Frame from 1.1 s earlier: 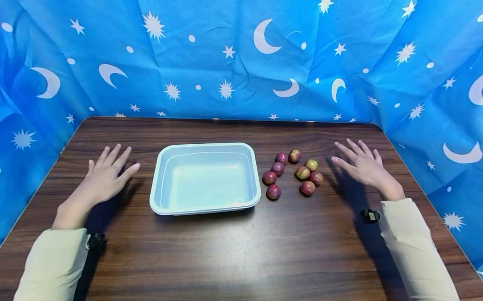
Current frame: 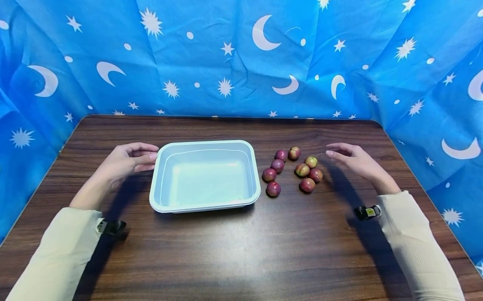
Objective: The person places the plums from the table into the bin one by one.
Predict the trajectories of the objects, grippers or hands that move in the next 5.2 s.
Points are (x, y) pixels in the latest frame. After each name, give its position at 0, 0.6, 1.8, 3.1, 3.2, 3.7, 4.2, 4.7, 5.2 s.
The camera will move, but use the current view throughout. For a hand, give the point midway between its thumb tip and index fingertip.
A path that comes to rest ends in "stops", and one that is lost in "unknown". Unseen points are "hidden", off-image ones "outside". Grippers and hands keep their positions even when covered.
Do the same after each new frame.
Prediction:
red and yellow plum: (316, 175) (316, 175) (315, 175) (314, 177) (315, 175) (316, 168) (313, 157) (308, 145) (299, 137)
right hand: (327, 149) (320, 162) (316, 172) (314, 174) (314, 172) (315, 164) (313, 153) (308, 141) (299, 133)

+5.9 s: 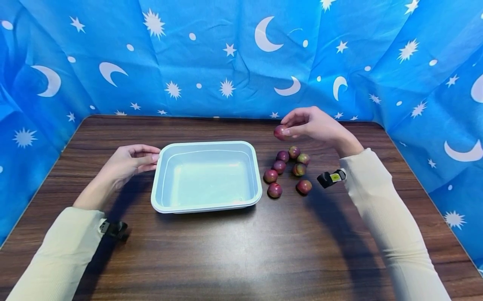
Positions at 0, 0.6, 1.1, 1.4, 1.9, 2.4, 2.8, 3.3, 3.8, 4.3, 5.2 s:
red and yellow plum: (281, 132) (262, 132) (244, 141) (239, 146) (187, 170) stops
right hand: (280, 128) (259, 127) (241, 137) (237, 142) (243, 142) (258, 141) (273, 140) (293, 148) (307, 160) (307, 175) (306, 182)

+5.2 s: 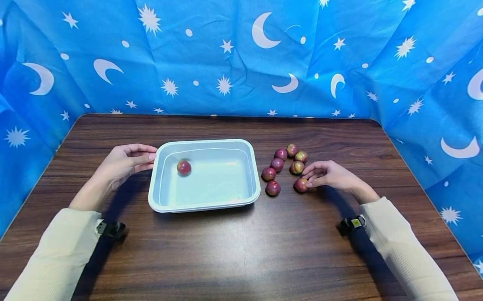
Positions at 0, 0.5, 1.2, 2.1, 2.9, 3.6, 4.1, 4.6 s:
red and yellow plum: (302, 185) (302, 184) (304, 184) (305, 172) (302, 157) (293, 147) (285, 140) (273, 138)
right hand: (304, 180) (303, 181) (304, 180) (305, 169) (302, 151) (295, 141) (284, 135) (272, 131)

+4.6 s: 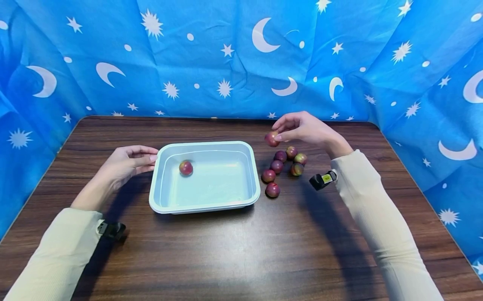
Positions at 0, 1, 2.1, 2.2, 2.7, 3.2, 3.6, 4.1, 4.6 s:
red and yellow plum: (272, 139) (242, 145) (201, 166) stops
right hand: (272, 133) (239, 139) (241, 142) (242, 142) (253, 140) (268, 138) (286, 140) (299, 147) (302, 154)

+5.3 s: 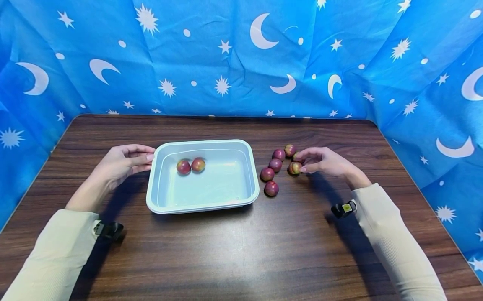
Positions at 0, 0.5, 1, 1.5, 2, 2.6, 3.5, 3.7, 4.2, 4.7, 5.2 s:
orange-green plum: (295, 168) (295, 170) (295, 172) (298, 175) (298, 174) (298, 170) (296, 157) (294, 154) (288, 147) (283, 142) (279, 135)
right hand: (297, 164) (296, 165) (296, 168) (296, 171) (297, 171) (297, 166) (293, 152) (292, 149) (286, 143) (281, 137) (275, 131)

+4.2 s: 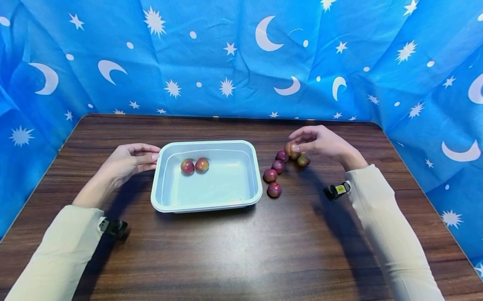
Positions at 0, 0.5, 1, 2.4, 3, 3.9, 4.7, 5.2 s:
orange-green plum: (292, 148) (287, 143) (283, 137) (252, 141) (241, 148) (243, 190) stops
right hand: (290, 144) (285, 138) (279, 132) (248, 136) (237, 143) (247, 139) (261, 137) (274, 135)

